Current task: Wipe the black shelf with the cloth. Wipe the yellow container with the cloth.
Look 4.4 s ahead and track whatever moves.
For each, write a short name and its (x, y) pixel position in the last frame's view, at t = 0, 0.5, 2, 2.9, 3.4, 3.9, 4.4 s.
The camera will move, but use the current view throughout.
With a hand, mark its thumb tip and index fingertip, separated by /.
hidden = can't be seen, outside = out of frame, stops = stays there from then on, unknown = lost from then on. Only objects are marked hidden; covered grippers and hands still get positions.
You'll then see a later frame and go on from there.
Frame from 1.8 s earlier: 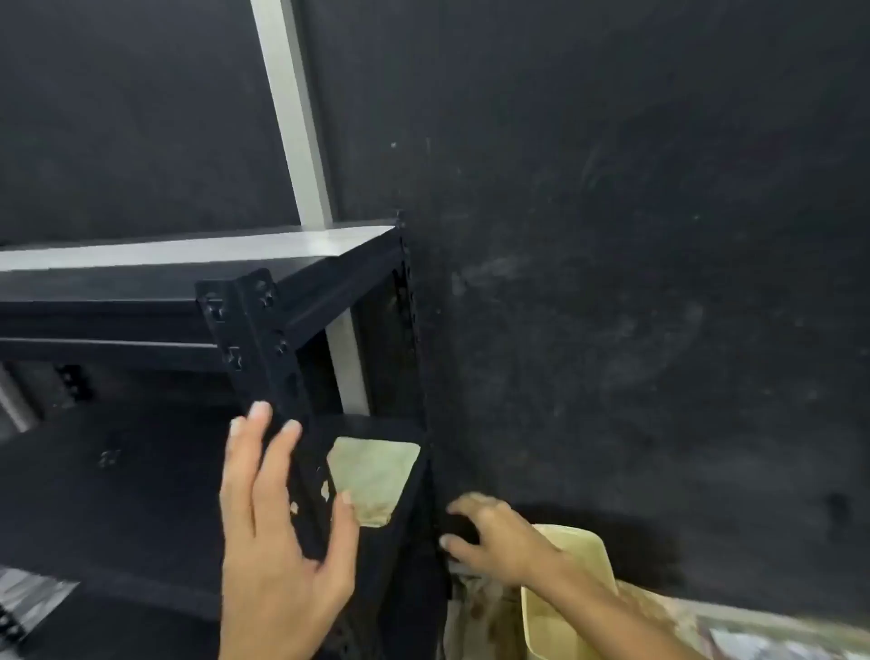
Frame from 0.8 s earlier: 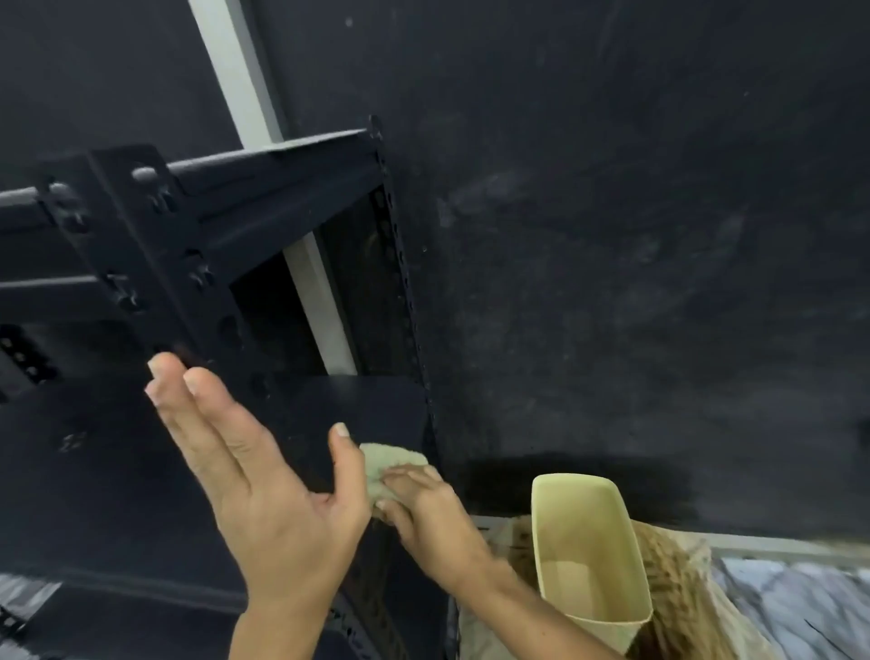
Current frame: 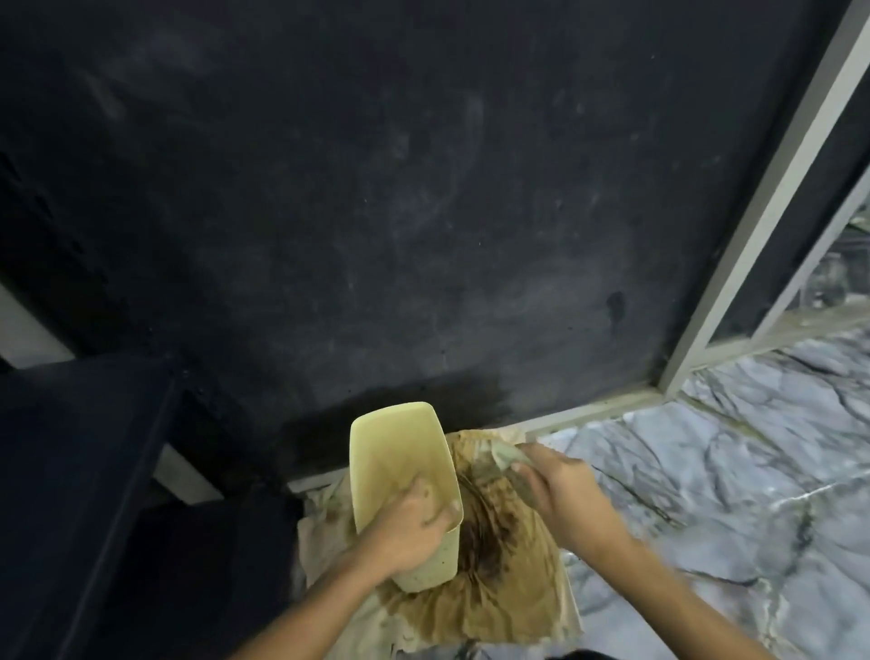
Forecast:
pale green folded cloth: (510, 459) (536, 482) (417, 472) (434, 470) (450, 469) (481, 486) (435, 460)
yellow plastic container: (405, 490) (396, 487) (437, 523) (425, 522) (425, 521) (420, 527) (437, 518)
left hand: (456, 492)/(417, 461) (449, 502)/(443, 492) (406, 557)/(404, 532) (402, 562)/(404, 535) (412, 550)/(404, 545) (403, 561)/(399, 548) (415, 551)/(409, 533)
right hand: (518, 465)/(512, 466) (534, 502)/(538, 513) (387, 521)/(382, 479) (414, 510)/(417, 463) (417, 507)/(429, 469) (476, 521)/(491, 490) (384, 497)/(388, 458)

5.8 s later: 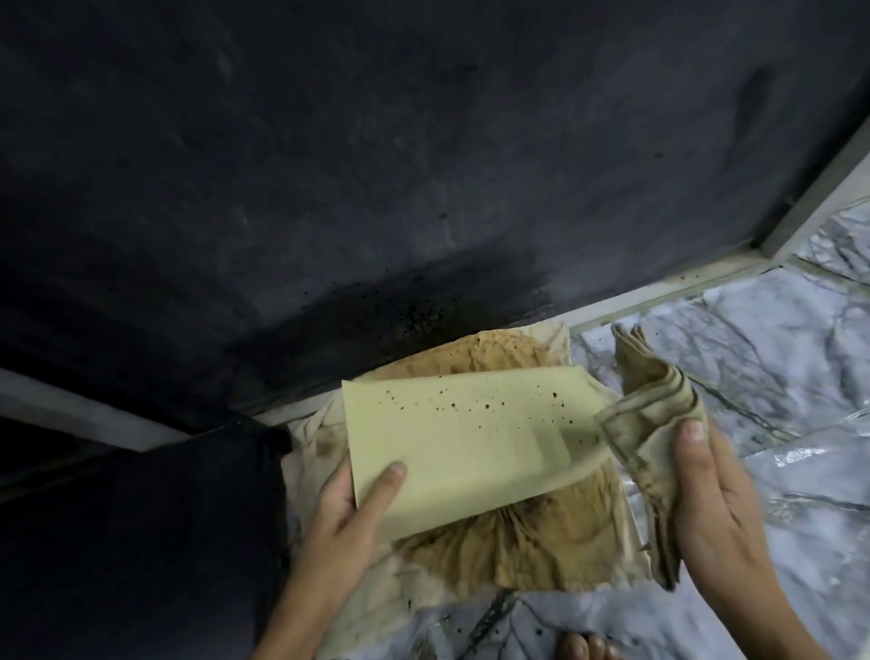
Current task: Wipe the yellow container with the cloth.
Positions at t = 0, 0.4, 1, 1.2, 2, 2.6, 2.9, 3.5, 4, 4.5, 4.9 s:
pale green folded cloth: (657, 435) (496, 409) (537, 399) (534, 413) (554, 413) (551, 405) (571, 416) (675, 452) (656, 456) (483, 453) (483, 423)
yellow plastic container: (469, 446) (464, 450) (467, 457) (462, 456) (466, 458) (462, 460) (456, 473) (454, 429) (456, 473) stops
left hand: (402, 465)/(404, 430) (418, 485)/(411, 456) (420, 480)/(407, 452) (421, 481)/(408, 446) (420, 495)/(404, 451) (424, 501)/(408, 455) (363, 408)/(388, 426) (403, 461)/(409, 446) (423, 551)/(407, 487) (429, 552)/(404, 475) (440, 542)/(415, 467)
right hand: (689, 418)/(643, 394) (512, 383)/(485, 338) (529, 396)/(531, 356) (507, 410)/(515, 363) (538, 415)/(545, 368) (534, 416)/(539, 363) (577, 430)/(564, 389) (739, 444)/(689, 419) (710, 442)/(645, 423) (471, 484)/(456, 436) (450, 448)/(446, 398)

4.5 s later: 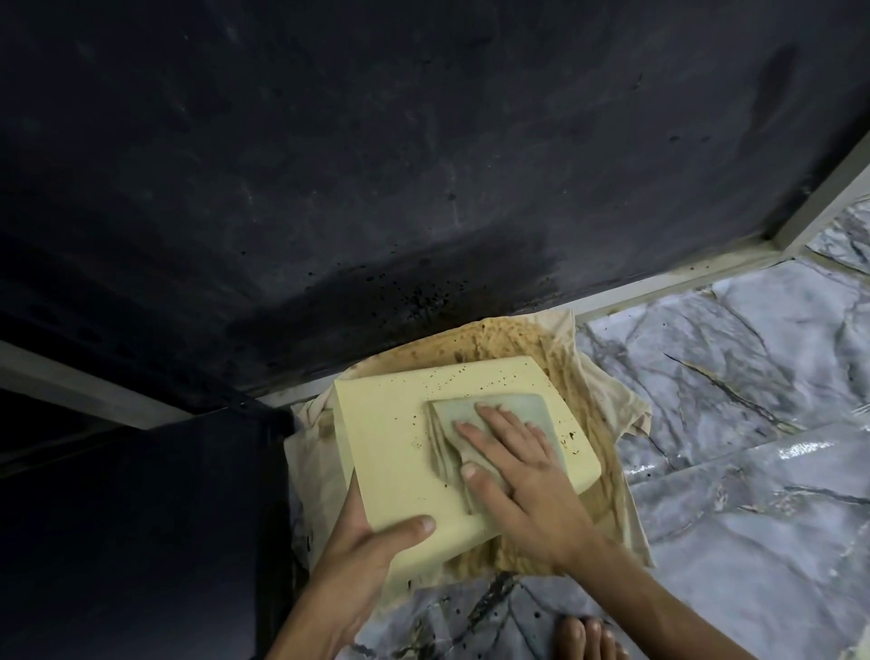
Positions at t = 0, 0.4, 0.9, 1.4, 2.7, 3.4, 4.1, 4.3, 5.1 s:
pale green folded cloth: (487, 438) (488, 408) (510, 394) (442, 398) (570, 447) (699, 440) (595, 375) (498, 393) (391, 416)
yellow plastic container: (455, 460) (455, 454) (448, 452) (455, 464) (460, 465) (451, 438) (450, 442) (450, 442) (462, 438)
left hand: (430, 534)/(408, 458) (442, 524)/(418, 450) (435, 528)/(418, 458) (432, 541)/(418, 469) (400, 369)/(396, 382) (392, 466)/(372, 424) (389, 471)/(377, 435) (390, 475)/(378, 438) (399, 467)/(380, 410)
right hand: (474, 468)/(460, 421) (454, 433)/(451, 383) (504, 384)/(507, 350) (420, 393)/(430, 350) (578, 449)/(569, 411) (738, 432)/(705, 412) (636, 358)/(581, 339) (486, 402)/(457, 373) (370, 414)/(345, 386)

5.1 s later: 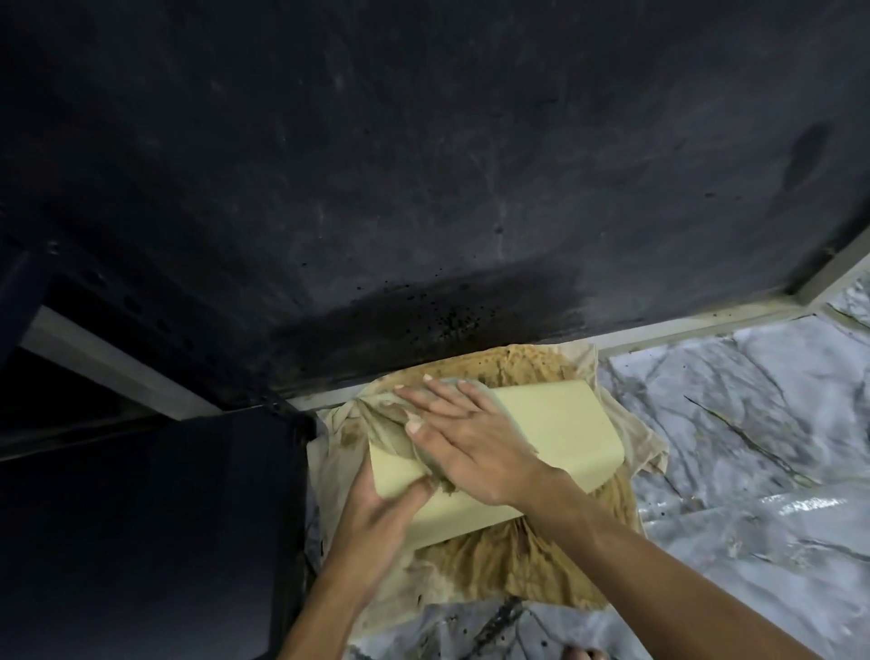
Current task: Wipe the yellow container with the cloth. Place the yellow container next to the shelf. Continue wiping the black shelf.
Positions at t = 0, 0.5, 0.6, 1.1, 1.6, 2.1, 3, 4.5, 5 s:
pale green folded cloth: (428, 429) (477, 426) (441, 424) (535, 426) (542, 420) (556, 413) (646, 411) outside outside
yellow plastic container: (492, 456) (489, 457) (489, 459) (484, 458) (478, 460) (474, 459) (418, 417) hidden hidden
left hand: (431, 478)/(415, 422) (433, 483)/(421, 433) (437, 477)/(416, 424) (433, 480)/(418, 436) (434, 476)/(423, 436) (433, 481)/(419, 435) (428, 497)/(456, 445) unknown
right hand: (411, 424)/(386, 396) (444, 439)/(422, 396) (404, 436)/(383, 400) (513, 455)/(485, 412) (499, 432)/(487, 384) (530, 422)/(525, 386) (655, 410)/(636, 422) outside outside

